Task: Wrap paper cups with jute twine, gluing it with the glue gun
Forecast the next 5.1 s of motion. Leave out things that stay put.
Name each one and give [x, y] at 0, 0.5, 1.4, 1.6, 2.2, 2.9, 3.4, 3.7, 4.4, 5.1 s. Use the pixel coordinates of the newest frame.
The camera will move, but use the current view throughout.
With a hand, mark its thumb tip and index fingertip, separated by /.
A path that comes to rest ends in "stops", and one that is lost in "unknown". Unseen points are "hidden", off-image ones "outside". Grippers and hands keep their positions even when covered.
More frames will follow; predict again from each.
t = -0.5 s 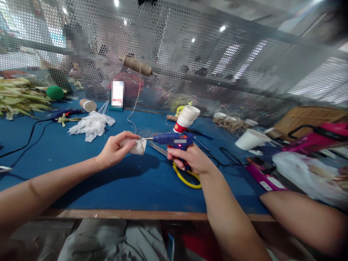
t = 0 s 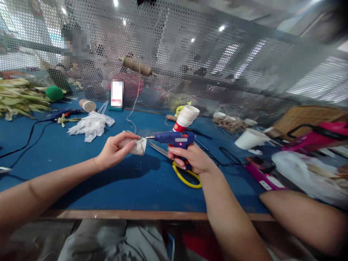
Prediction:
white paper cup with twine wrapping: [138, 146] [137, 147] [136, 147] [136, 147] [138, 147] [138, 145] [138, 146] [138, 146] [144, 159] [141, 156]
blue hot glue gun: [177, 139] [177, 140] [177, 141] [175, 144] [176, 139] [176, 138] [176, 131] [170, 136] [174, 138] [174, 138]
jute twine strand: [128, 117] [129, 116] [129, 118] [129, 118] [129, 117] [129, 115] [128, 115] [128, 116] [132, 117] [137, 117]
left hand: [134, 142]/[137, 139] [134, 143]/[138, 139] [134, 140]/[137, 139] [134, 140]/[137, 138] [134, 143]/[139, 140] [134, 143]/[138, 139] [134, 143]/[138, 140] [135, 144]/[139, 140] [141, 158]/[147, 151] [141, 150]/[144, 148]
right hand: [169, 150]/[171, 152] [169, 151]/[171, 154] [168, 151]/[170, 153] [167, 155]/[169, 157] [168, 149]/[171, 152] [169, 149]/[170, 152] [169, 134]/[174, 139] [167, 134]/[171, 139] [145, 143]/[146, 143] [153, 134]/[155, 135]

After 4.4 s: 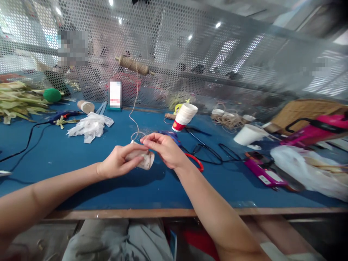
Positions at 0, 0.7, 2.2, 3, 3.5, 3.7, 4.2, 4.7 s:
white paper cup with twine wrapping: [144, 158] [140, 155] [140, 153] [135, 144] [134, 143] [134, 143] [139, 143] [138, 149]
left hand: [140, 158]/[147, 150] [140, 150]/[143, 148] [138, 152]/[142, 146] [134, 133]/[135, 133] [133, 134]/[135, 133] [133, 137]/[135, 134] [138, 152]/[141, 134] [139, 145]/[143, 138]
right hand: [144, 142]/[145, 142] [152, 134]/[154, 135] [146, 138]/[149, 140] [151, 136]/[151, 141] [143, 149]/[146, 149] [145, 144]/[147, 144] [149, 143]/[147, 139] [147, 143]/[145, 142]

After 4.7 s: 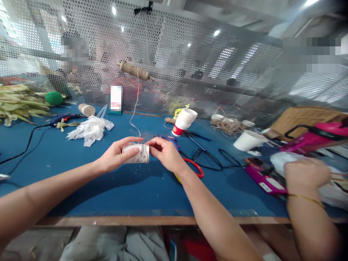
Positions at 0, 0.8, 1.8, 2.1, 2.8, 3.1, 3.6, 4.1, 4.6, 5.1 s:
white paper cup with twine wrapping: [137, 154] [134, 153] stops
blue hot glue gun: [172, 142] hidden [167, 150] [167, 151] [168, 149] stops
left hand: [139, 150]/[143, 143] [137, 146]/[138, 146] [132, 140]/[133, 143] stops

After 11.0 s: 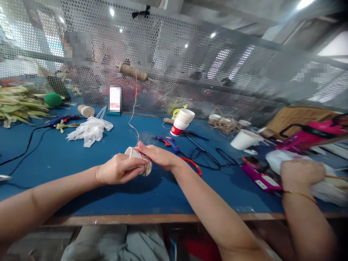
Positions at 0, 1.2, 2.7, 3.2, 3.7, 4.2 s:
white paper cup with twine wrapping: [139, 160] [137, 161] [136, 155] [132, 147] [133, 147] [136, 147]
jute twine strand: [130, 120] [139, 119] [136, 118] [130, 117] stops
left hand: [139, 168]/[147, 165] [139, 153]/[142, 151] [137, 147]/[139, 146] [133, 139]/[135, 138] [133, 140]/[135, 139] [135, 149]/[139, 144]
right hand: [137, 144]/[131, 159] [149, 139]/[149, 141] [143, 141]/[143, 146] [143, 151]/[143, 151] [142, 151]/[143, 153] [148, 140]/[148, 147]

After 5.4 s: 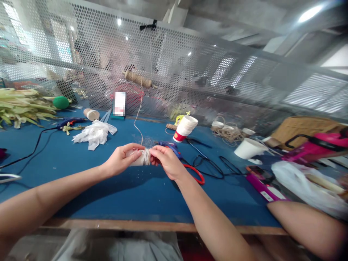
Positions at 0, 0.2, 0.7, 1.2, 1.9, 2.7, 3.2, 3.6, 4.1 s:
white paper cup with twine wrapping: [139, 157] [138, 158] [137, 158] [139, 153] [136, 149] [134, 155] stops
blue hot glue gun: [172, 148] [172, 148] [170, 146] [181, 133] [169, 149] [164, 154] stops
left hand: [141, 152]/[144, 151] [140, 149]/[143, 151] [139, 150]/[142, 152] [142, 146]/[144, 148] [138, 142]/[140, 143] [137, 147]/[138, 149] stops
right hand: [149, 149]/[150, 156] [148, 152]/[149, 158] [172, 149]/[175, 151] [172, 142]/[173, 142] [162, 154]/[164, 160] [156, 161]/[162, 168] stops

